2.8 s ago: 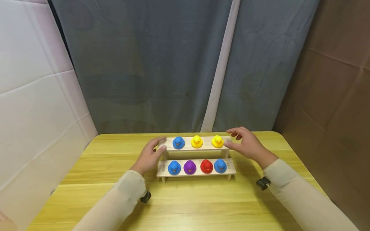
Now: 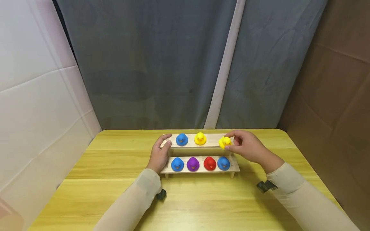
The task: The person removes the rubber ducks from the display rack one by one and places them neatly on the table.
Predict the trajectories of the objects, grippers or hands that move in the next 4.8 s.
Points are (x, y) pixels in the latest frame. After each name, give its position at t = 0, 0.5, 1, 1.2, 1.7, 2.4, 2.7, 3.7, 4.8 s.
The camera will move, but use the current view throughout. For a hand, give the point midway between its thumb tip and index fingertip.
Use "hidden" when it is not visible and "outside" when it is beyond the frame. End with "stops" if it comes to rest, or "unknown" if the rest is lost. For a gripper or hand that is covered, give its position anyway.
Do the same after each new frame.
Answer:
yellow rubber duck: (225, 142) (226, 149) (226, 156) (227, 159) (230, 166) (232, 177) (233, 179) (232, 185) (231, 186)
right hand: (217, 142) (218, 150) (217, 157) (219, 159) (222, 166) (224, 177) (224, 179) (222, 185) (222, 184)

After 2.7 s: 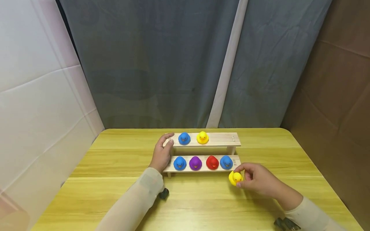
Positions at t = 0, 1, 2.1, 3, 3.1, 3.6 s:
yellow rubber duck: (235, 178) (235, 184) stops
right hand: (227, 179) (225, 184) (225, 183) (217, 150) (215, 147) (203, 141)

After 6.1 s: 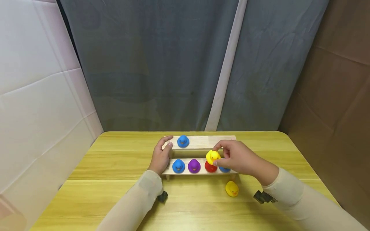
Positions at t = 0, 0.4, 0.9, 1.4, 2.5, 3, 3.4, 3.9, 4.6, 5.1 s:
yellow rubber duck: (213, 157) (214, 164) (216, 169) (217, 174) (218, 185) (217, 188) stops
right hand: (205, 159) (206, 165) (207, 169) (209, 174) (209, 185) (208, 188) (208, 190) (208, 190) (222, 145) (226, 137)

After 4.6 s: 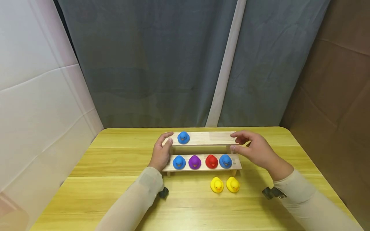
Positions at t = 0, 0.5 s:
right hand: (222, 142) (227, 133)

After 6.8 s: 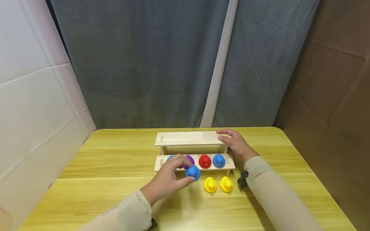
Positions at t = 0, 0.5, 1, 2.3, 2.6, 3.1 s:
blue rubber duck: (193, 173) (196, 182) (195, 185) stops
left hand: (187, 173) (190, 181) (190, 184) (188, 186) (188, 186) (188, 183)

